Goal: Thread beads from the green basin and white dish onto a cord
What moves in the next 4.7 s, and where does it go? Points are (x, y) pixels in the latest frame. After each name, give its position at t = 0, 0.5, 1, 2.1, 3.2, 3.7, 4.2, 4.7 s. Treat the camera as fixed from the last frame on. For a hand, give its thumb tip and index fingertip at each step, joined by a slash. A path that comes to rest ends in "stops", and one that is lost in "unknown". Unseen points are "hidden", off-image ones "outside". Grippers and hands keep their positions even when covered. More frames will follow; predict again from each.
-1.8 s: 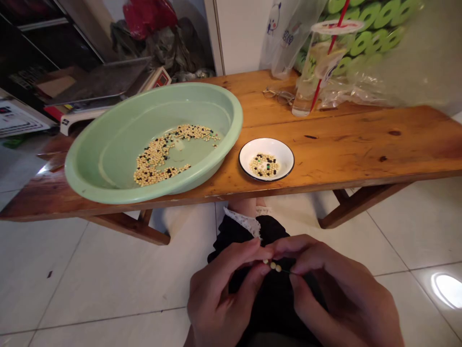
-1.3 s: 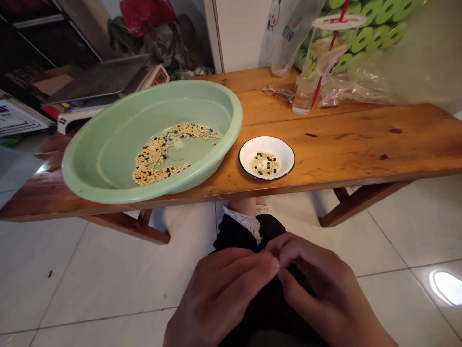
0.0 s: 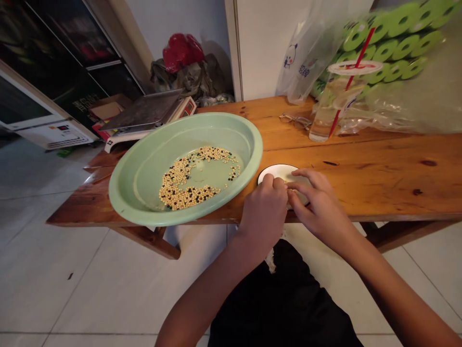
left hand: (280, 188)/(280, 194) (282, 188)/(282, 194) (280, 181)/(283, 188) (247, 195)/(253, 208) (200, 168)/(202, 163) (203, 171)/(204, 166) (205, 165)/(204, 160) (203, 164)/(203, 160)
right hand: (291, 192)/(283, 192) (287, 191)/(279, 193) (300, 193)/(281, 182) (323, 208)/(320, 210) (332, 174)/(331, 177) stops

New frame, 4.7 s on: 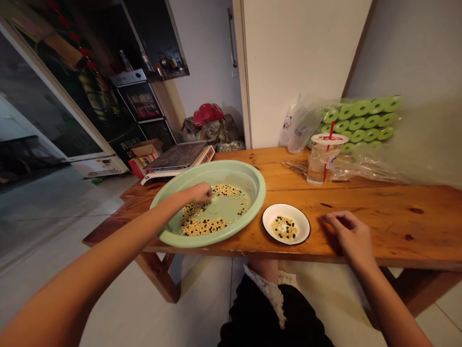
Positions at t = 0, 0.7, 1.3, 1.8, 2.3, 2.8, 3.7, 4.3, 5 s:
thin green cord: hidden hidden (309, 322) outside outside outside outside outside outside
small bunch of beads: hidden (244, 326) (279, 312) (287, 342) (292, 345) outside outside (297, 342) (301, 342)
left hand: (217, 199)/(217, 195) (245, 319)/(252, 327) (285, 314)/(282, 312) (287, 343)/(294, 342) (290, 345)/(301, 344) (291, 346)/outside (288, 346)/(294, 336) (291, 340)/(299, 333) (286, 346)/(299, 330)
right hand: (324, 213)/(325, 217) (325, 213)/(325, 218) (342, 337)/outside outside outside outside outside outside outside

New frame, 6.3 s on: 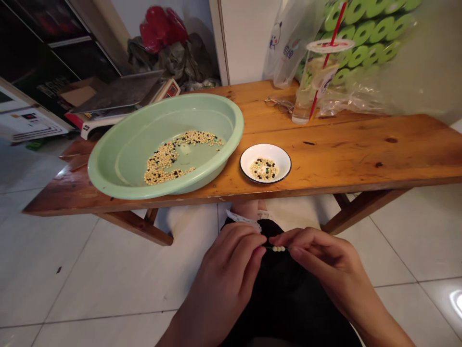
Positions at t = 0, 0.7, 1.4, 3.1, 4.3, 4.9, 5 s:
thin green cord: (277, 249) hidden hidden hidden (309, 263) (295, 264) (293, 262)
small bunch of beads: hidden hidden hidden hidden (274, 254) (264, 249) (264, 247)
left hand: (257, 251)/(270, 244) (250, 177)/(254, 183) (245, 171)/(249, 176) (198, 146)/(194, 149) (284, 261)/(276, 253) (273, 254)/(269, 246) (272, 253)/(268, 245)
right hand: (290, 251)/(293, 261) (278, 165)/(270, 172) (269, 168)/(263, 173) unknown

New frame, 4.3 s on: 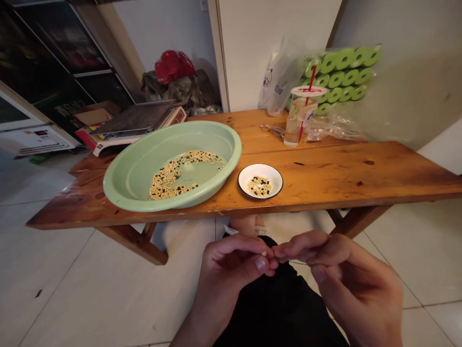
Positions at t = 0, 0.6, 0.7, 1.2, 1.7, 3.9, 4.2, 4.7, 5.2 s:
thin green cord: (292, 262) (282, 264) (281, 263) (286, 257) (278, 252) (278, 239) (295, 259) (290, 263) (282, 250)
small bunch of beads: (264, 254) (257, 251) (257, 249) (262, 245) hidden (237, 227) (265, 244) (264, 255) (271, 247)
left hand: (272, 259)/(266, 251) (264, 255)/(260, 247) (264, 255)/(260, 247) (268, 250)/(267, 243) (271, 254)/(278, 251) (228, 225)/(231, 221) (272, 241)/(267, 234) (266, 255)/(272, 251) (255, 243)/(265, 238)
right hand: (306, 261)/(316, 280) (299, 270)/(303, 288) (296, 268)/(300, 284) (301, 263)/(305, 272) (288, 253)/(290, 266) (296, 247)/(296, 253) (310, 262)/(314, 273) (307, 268)/(315, 284) (293, 247)/(298, 264)

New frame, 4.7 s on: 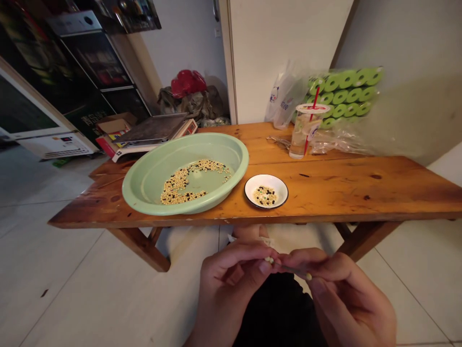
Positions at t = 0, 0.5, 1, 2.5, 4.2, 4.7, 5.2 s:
thin green cord: (295, 271) (286, 258) (280, 257) hidden hidden hidden hidden
left hand: (272, 261)/(277, 256) (261, 250)/(271, 244) (262, 252)/(272, 245) (253, 192)/(256, 195) (199, 168)/(201, 164) (199, 172)/(200, 169) (212, 159)/(211, 154)
right hand: (311, 276)/(318, 292) (297, 256)/(302, 272) (292, 258)/(297, 272) (269, 194)/(264, 200) (311, 176)/(312, 178) stops

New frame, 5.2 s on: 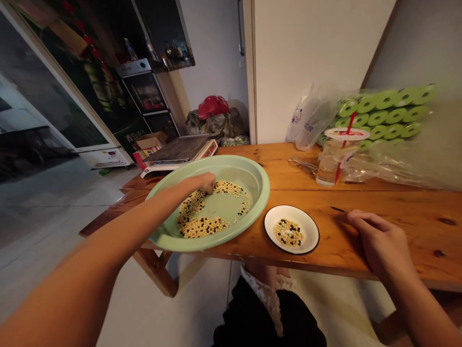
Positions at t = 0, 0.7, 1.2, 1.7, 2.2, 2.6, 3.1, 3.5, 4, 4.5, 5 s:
thin green cord: hidden hidden hidden outside outside (289, 331) (296, 333) (293, 328) (286, 329) (299, 332) (304, 332)
small bunch of beads: hidden hidden (219, 261) (259, 330) (259, 337) (269, 325) (272, 324) (272, 322) (273, 323) (283, 328) (290, 327)
left hand: (229, 182)/(228, 177) (227, 184)/(225, 180) (223, 255)/(216, 254) (268, 339)/(256, 329) (265, 346)/(260, 343) (265, 331)/(269, 333) (264, 316)/(270, 317) (267, 317)/(274, 318) (271, 325)/(276, 314) (270, 316)/(268, 310) (277, 319)/(280, 307)
right hand: (346, 214)/(348, 216) (345, 214)/(348, 215) (381, 226)/(390, 234) outside outside (300, 324)/outside (311, 330)/outside (308, 325)/(313, 346) (293, 322)/(299, 339) (310, 325)/(321, 344) (314, 329)/outside

